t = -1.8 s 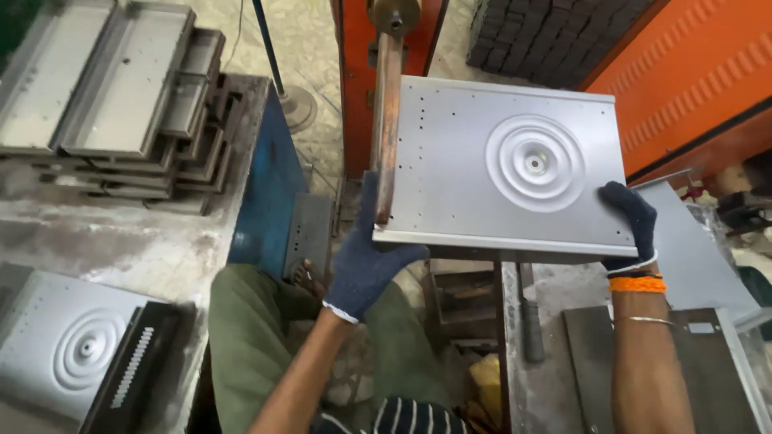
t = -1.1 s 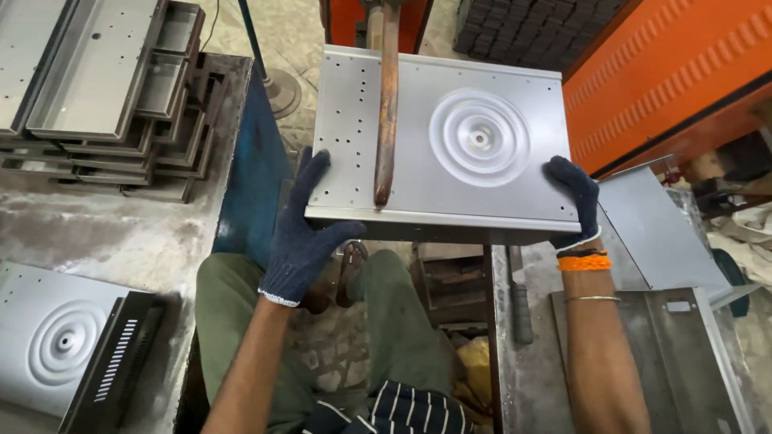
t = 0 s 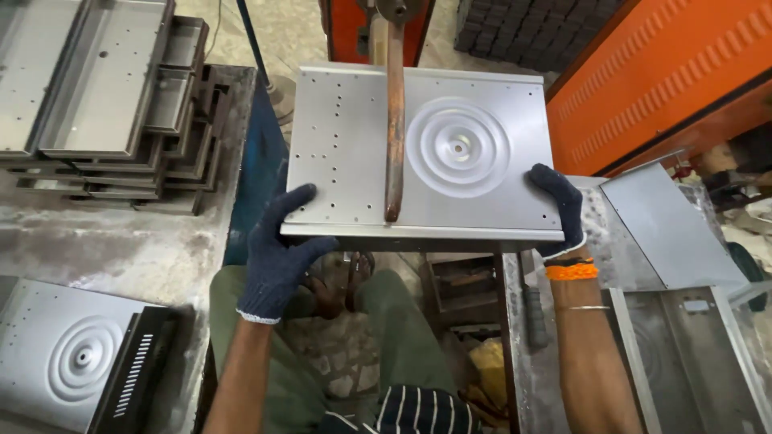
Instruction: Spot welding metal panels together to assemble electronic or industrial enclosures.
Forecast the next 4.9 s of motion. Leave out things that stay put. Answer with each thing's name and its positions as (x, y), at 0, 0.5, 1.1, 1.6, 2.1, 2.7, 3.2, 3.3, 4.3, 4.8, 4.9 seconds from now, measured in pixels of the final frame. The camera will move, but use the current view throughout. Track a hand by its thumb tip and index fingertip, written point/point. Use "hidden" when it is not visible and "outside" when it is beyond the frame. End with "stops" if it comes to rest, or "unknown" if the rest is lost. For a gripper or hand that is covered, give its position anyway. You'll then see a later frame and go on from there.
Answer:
steel enclosure with embossed rings and two side panels: (420, 157) (396, 146) (354, 150) (317, 144) (285, 143) (310, 149) (424, 163) (423, 178) (436, 214) stops
left hand: (336, 240)/(309, 188) (305, 235)/(278, 182) (252, 237)/(230, 194) (214, 228)/(190, 192) (182, 233)/(155, 204) (160, 221)/(176, 197) (297, 198)/(312, 184) (324, 189)/(332, 185) (362, 145)/(373, 161) (365, 151)/(378, 150) (368, 154)/(378, 152)
right hand: (530, 196)/(538, 173) (516, 162)/(501, 153) (472, 168)/(458, 161) (438, 163)/(422, 152) (416, 158)/(401, 143) (435, 171)/(417, 150) (512, 224)/(503, 214) (484, 245)/(474, 234) (431, 158)/(457, 183) (429, 164)/(460, 188) (429, 164)/(459, 189)

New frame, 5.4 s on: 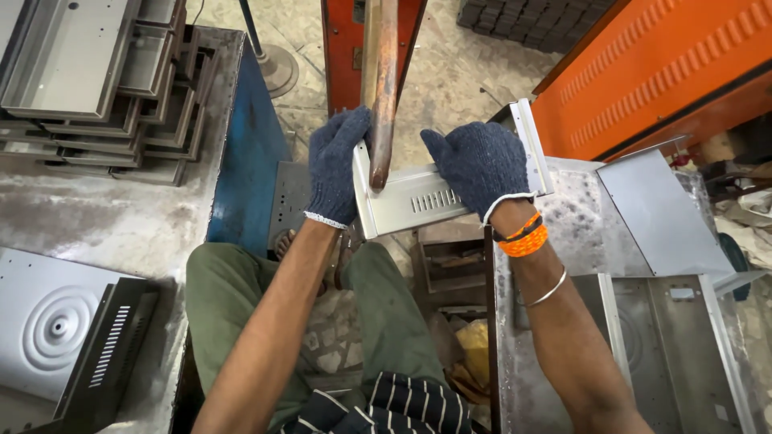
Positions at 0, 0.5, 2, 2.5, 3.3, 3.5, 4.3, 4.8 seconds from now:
steel enclosure with embossed rings and two side panels: (432, 189) (430, 192) (433, 178) (444, 201) (472, 278) (463, 249) (447, 174) (447, 173)
left hand: (360, 117)/(375, 129) (357, 126)/(370, 136) (365, 104)/(373, 117) (365, 121)/(375, 139) (373, 212)/(383, 239) (353, 180)/(362, 202) (355, 102)/(365, 113) (358, 107)/(371, 115)
right hand: (427, 134)/(455, 164) (422, 141)/(455, 168) (428, 130)/(462, 157) (436, 147)/(468, 174) (421, 269)/(416, 263) (400, 224)/(431, 249) (396, 135)/(419, 157) (398, 141)/(421, 165)

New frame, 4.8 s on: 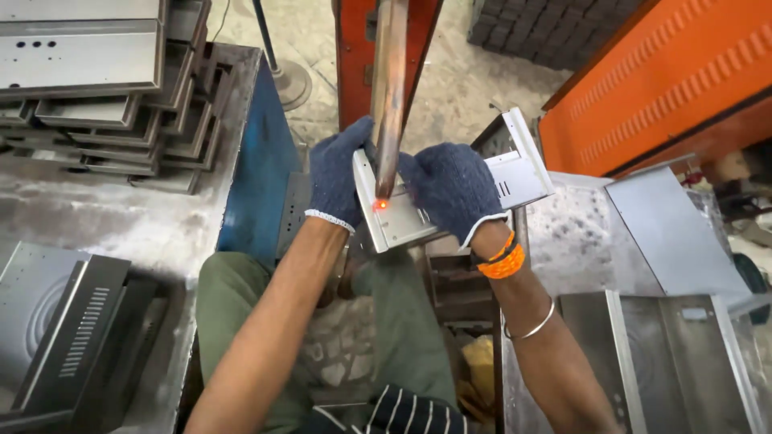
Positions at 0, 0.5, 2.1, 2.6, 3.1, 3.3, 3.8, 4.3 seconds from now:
steel enclosure with embossed rings and two side panels: (449, 193) (459, 276) (383, 289) (297, 238) (291, 160) (290, 159) (288, 165) (297, 163)
left hand: (362, 126)/(374, 134) (360, 186)/(374, 211) (354, 248)/(332, 296) (372, 218)/(347, 228) (372, 149)/(344, 156) (366, 143)/(342, 155) (370, 151)/(346, 157) (376, 140)/(349, 153)
right hand: (399, 160)/(422, 184) (412, 249)/(420, 257) (495, 297)/(495, 269) (423, 206)/(407, 187) (390, 149)/(396, 129) (387, 150)/(396, 130) (391, 150)/(397, 134) (404, 139)/(400, 128)

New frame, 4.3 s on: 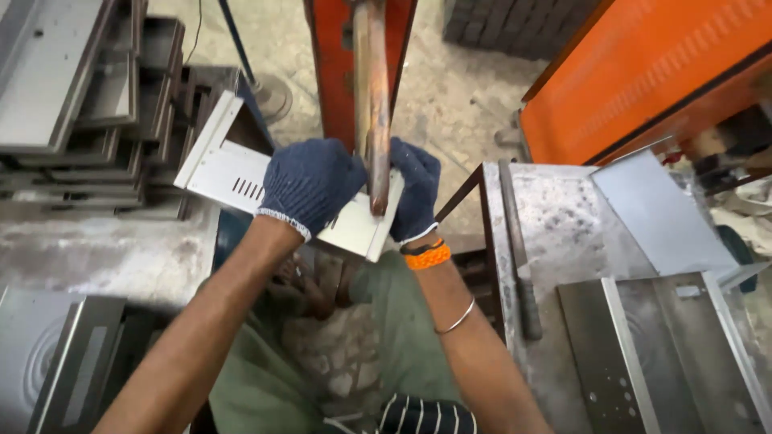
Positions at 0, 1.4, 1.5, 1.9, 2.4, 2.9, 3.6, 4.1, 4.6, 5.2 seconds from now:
steel enclosure with embossed rings and two side panels: (287, 190) (284, 191) (285, 193) (281, 270) (397, 356) (694, 389) (659, 351) outside stops
vented U-shaped steel panel with embossed rings: (51, 359) (51, 359) (51, 359) (51, 359) (51, 359) (51, 359) (51, 359) (7, 402) (0, 389) outside
left hand: (365, 160)/(338, 175) (365, 149)/(338, 161) (363, 153)/(336, 164) (371, 224)/(344, 236) (481, 302)/(439, 344) (680, 401)/(663, 369) (413, 320)/(412, 314) (119, 358)/(70, 354) (96, 393)/(22, 386) (15, 401)/outside
right hand: (392, 156)/(387, 145) (395, 143)/(387, 144) (393, 142)/(387, 135) (403, 194)/(398, 218) (514, 274)/(491, 289) outside/(761, 335) (555, 276)/(570, 267) (252, 405)/(246, 383) (247, 400)/(242, 378) (111, 428)/(57, 370)

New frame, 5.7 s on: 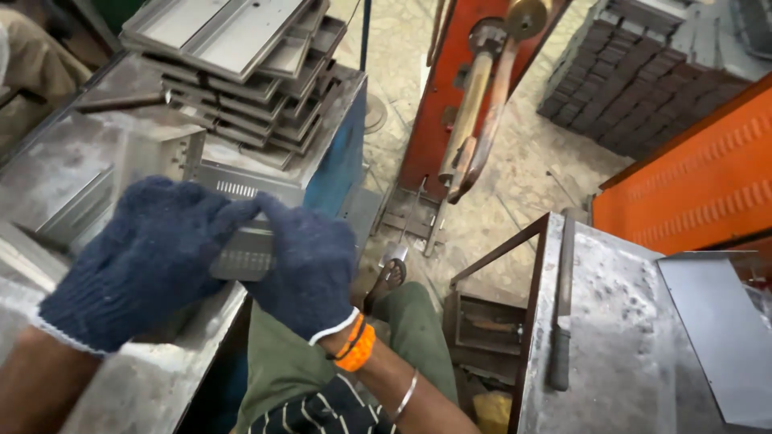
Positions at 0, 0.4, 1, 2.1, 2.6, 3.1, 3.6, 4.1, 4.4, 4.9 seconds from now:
vented U-shaped steel panel with embossed rings: (187, 211) hidden (668, 245) (477, 162) (482, 155) (485, 151) (478, 144) (474, 162) (474, 165) (477, 159)
shallow rectangular steel side panel: (247, 30) (247, 30) (247, 30) (247, 30) (249, 12) (285, 34) (327, 180) (382, 192) (382, 176) (387, 168)
left hand: (223, 264)/(256, 208) (252, 214)/(226, 211) (537, 320)/(540, 302) (391, 215)/(398, 218) (260, 79)/(247, 37) (262, 65)/(248, 59) (306, 198)/(333, 210) (359, 202)/(390, 229) (359, 187)/(393, 209) (368, 180)/(406, 190)
right hand: (238, 260)/(261, 194) (356, 234)/(426, 197) (539, 329)/(516, 299) (418, 272)/(442, 260) unknown

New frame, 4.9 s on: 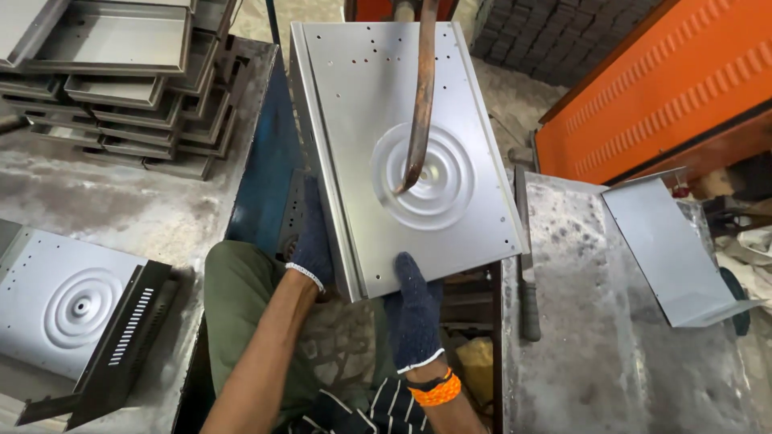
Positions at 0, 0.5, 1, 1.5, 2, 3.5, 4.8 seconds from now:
vented U-shaped steel panel with embossed rings: (413, 157) (414, 152) (414, 151) (431, 141) (455, 84) (428, 165) (447, 149)
shallow rectangular steel side panel: (326, 169) (330, 166) (347, 165) (367, 146) (386, 87) (394, 227) (445, 237)
left hand: (309, 182)/(353, 183) (362, 230)/(327, 184) (376, 231)/(338, 179) (384, 206)/(349, 158) (401, 145)/(376, 107) (430, 246)/(353, 220) (328, 152)/(322, 124)
right hand: (405, 267)/(404, 251) (400, 264)/(405, 247) (408, 262)/(418, 237) (457, 233)/(458, 212) (470, 173)/(478, 154) (494, 246)/(489, 226) (551, 202)/(542, 190)

